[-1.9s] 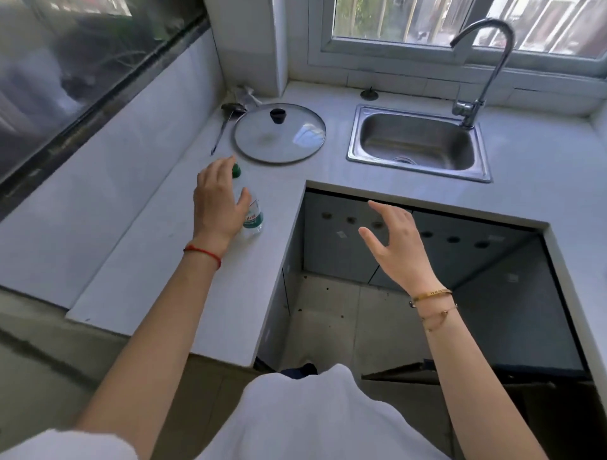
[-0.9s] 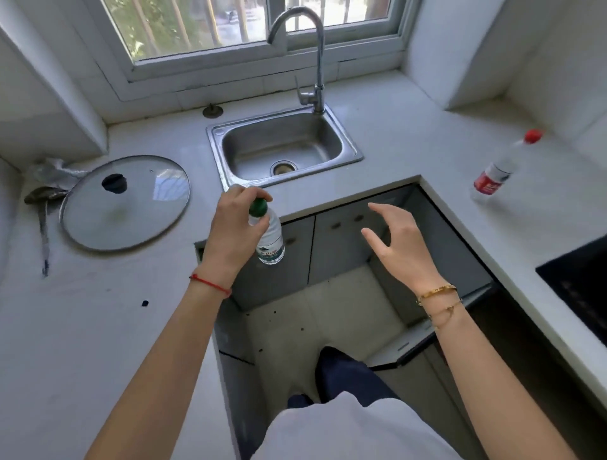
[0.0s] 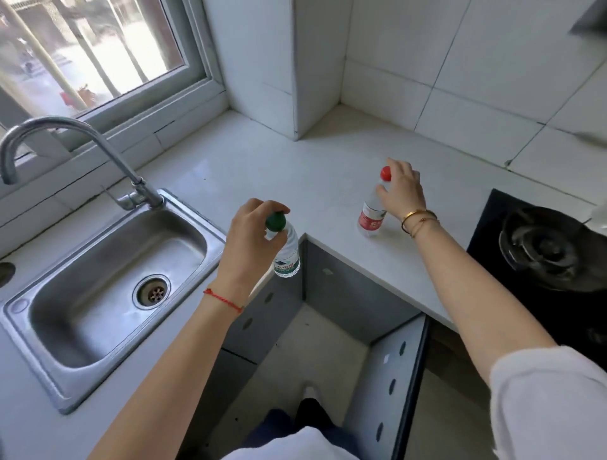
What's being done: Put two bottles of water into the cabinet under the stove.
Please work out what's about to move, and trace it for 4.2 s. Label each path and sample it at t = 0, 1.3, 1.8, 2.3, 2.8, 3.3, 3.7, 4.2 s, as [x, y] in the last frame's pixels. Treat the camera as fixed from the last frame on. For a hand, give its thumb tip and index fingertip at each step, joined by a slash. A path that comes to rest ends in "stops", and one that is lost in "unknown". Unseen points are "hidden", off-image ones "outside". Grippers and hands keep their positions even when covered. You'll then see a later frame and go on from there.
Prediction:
green-capped water bottle: [284, 248] outside outside [490, 422] [435, 373] [423, 358] [426, 361] [485, 396]
red-capped water bottle: [375, 207] outside outside [493, 417] [436, 371] [426, 354] [428, 357] [473, 386]
left hand: [282, 230]/[288, 211] [490, 430]/[522, 419] outside [469, 401]/[471, 387] [424, 359]/[425, 351] [415, 343]/[416, 335] [417, 346]/[416, 333] [440, 392]/[442, 372]
right hand: [381, 186]/[389, 162] outside outside [502, 416]/[505, 406] [441, 370]/[443, 362] [428, 349]/[430, 341] [428, 356]/[434, 342] [473, 405]/[480, 390]

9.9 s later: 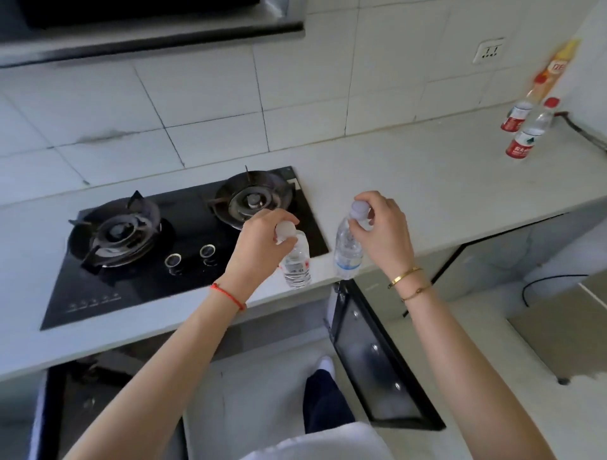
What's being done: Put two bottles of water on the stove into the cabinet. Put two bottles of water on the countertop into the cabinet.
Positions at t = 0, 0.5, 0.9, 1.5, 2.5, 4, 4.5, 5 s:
white-capped clear water bottle: [295, 257] [183, 403] [172, 384] [203, 357] [218, 343] stops
blue-labelled water bottle: [350, 243] [240, 372] [210, 372] [222, 351] [232, 339] [236, 343] stops
left hand: [291, 239]/[296, 222] [167, 394]/[170, 372] [157, 384]/[158, 365] [195, 358]/[198, 347] [212, 341]/[211, 332] outside outside/[301, 438] [597, 443]/[587, 394]
right hand: [354, 222]/[357, 208] [228, 366]/[229, 349] [200, 367]/[198, 356] [219, 348]/[215, 341] [227, 336]/[225, 327] [212, 451]/[219, 402] outside/[432, 445] outside

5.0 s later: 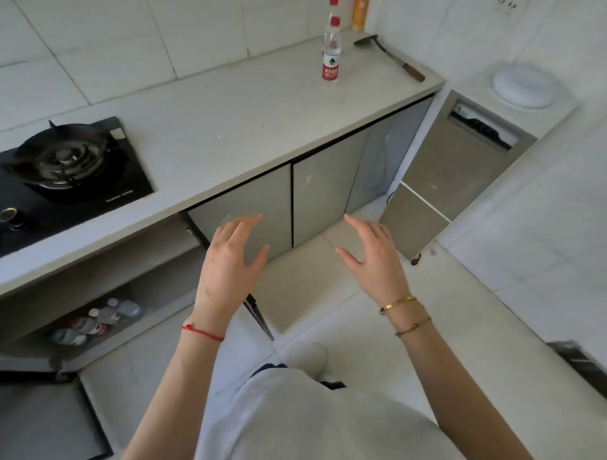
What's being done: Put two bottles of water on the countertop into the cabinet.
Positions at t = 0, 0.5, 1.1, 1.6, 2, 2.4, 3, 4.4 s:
red-capped water bottle: [331, 52] [331, 52] [331, 52] [331, 52] [331, 52] [334, 54] [333, 56] [330, 109]
red-capped water bottle: [333, 11] [333, 11] [333, 11] [333, 11] [333, 11] [337, 25] [341, 29] [345, 77]
left hand: [264, 248]/[258, 218] [310, 152]/[306, 130] [320, 49]/[318, 30] [342, 19]/[336, 2] [346, 16]/[340, 3] [343, 26]/[339, 16] [337, 30]/[337, 20] [342, 80]/[335, 66]
right hand: [339, 247]/[348, 217] [369, 152]/[377, 130] [368, 48]/[374, 32] [369, 15]/[369, 2] outside [337, 8]/outside [344, 13]/[342, 8] [345, 62]/[338, 55]

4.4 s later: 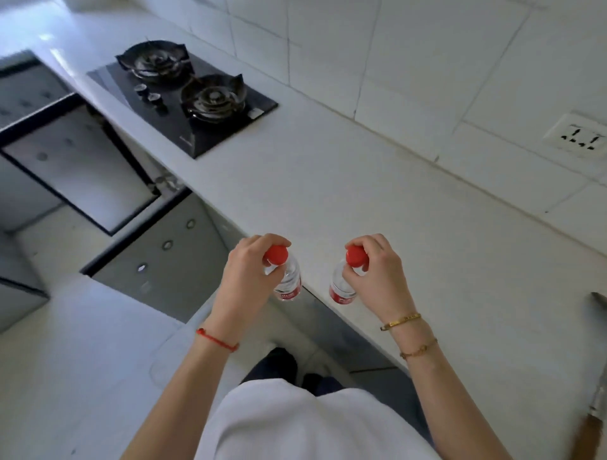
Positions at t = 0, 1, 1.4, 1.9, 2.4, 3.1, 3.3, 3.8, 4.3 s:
red-capped water bottle: [285, 275] outside outside outside outside outside [38, 149] [144, 184] [186, 203]
red-capped water bottle: [345, 279] outside outside outside outside [22, 169] [76, 172] [160, 195] [197, 211]
left hand: [280, 266]/[289, 246] outside outside outside outside outside [29, 142]/[39, 135] [139, 182]/[145, 177] [185, 201]/[191, 196]
right hand: [345, 264]/[347, 247] outside outside outside outside [7, 152]/[12, 146] [63, 159]/[68, 153] [153, 188]/[157, 186] [193, 206]/[198, 204]

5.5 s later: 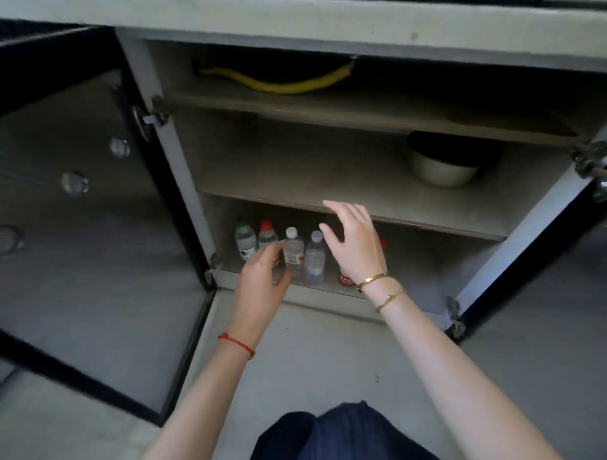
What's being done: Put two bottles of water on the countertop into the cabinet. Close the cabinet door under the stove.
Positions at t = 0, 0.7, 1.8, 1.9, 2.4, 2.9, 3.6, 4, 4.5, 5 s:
grey cabinet door with vents and sticker: [100, 247] [100, 247] [163, 215] [188, 233] [238, 208] [241, 195] [243, 194] [239, 200] stops
grey black-framed cabinet door with vents: [550, 332] [550, 332] [550, 332] [550, 332] [550, 332] [550, 332] [550, 332] [550, 332] [550, 332] outside
left hand: [289, 270]/[287, 245] outside [131, 307]/[76, 247] [185, 295]/[142, 233] [324, 211]/[321, 162] [336, 179]/[327, 133] [326, 183]/[324, 144] [339, 185]/[344, 137] outside unknown
right hand: [324, 223]/[326, 203] outside [19, 176]/[15, 98] [120, 165]/[122, 91] [346, 111]/[354, 53] [362, 89]/[374, 44] [364, 98]/[381, 56] [394, 132]/[431, 77] outside unknown

